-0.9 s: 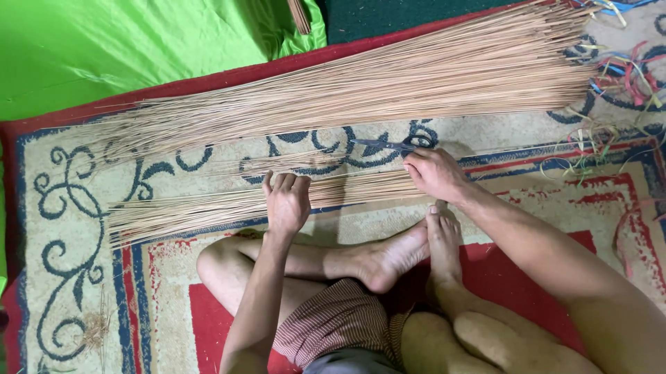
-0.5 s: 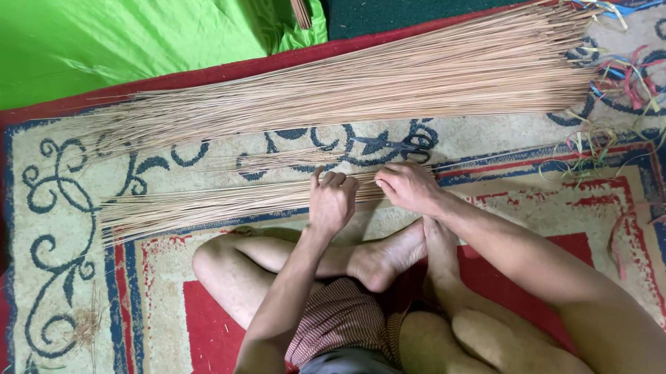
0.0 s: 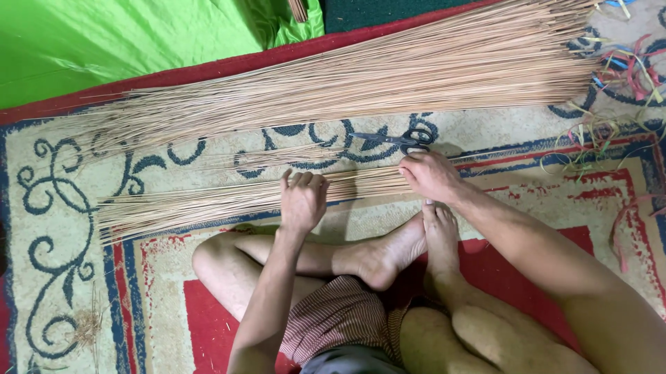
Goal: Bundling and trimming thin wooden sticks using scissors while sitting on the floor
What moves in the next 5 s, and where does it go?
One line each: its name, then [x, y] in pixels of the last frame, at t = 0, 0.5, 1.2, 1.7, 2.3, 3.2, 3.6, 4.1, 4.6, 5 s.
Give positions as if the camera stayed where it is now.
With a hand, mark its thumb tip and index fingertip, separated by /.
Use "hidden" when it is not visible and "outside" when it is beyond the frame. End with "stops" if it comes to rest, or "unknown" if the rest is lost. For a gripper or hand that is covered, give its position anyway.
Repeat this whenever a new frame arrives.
left hand: [325, 184]/[323, 184] [339, 182]/[337, 183] [336, 182]/[332, 179] [361, 180]/[361, 178] [351, 180]/[350, 179] [343, 167]/[340, 168] [355, 163]/[354, 165] [355, 168]/[355, 169] [354, 169]/[358, 174] [353, 180]/[356, 185]
right hand: [403, 172]/[406, 174] [407, 174]/[408, 173] [427, 168]/[427, 170] [437, 167]/[438, 169] [431, 172]/[432, 173] [434, 142]/[435, 133] [437, 126]/[443, 117] [435, 125]/[443, 119] [434, 129]/[441, 123] [414, 139]/[419, 120]

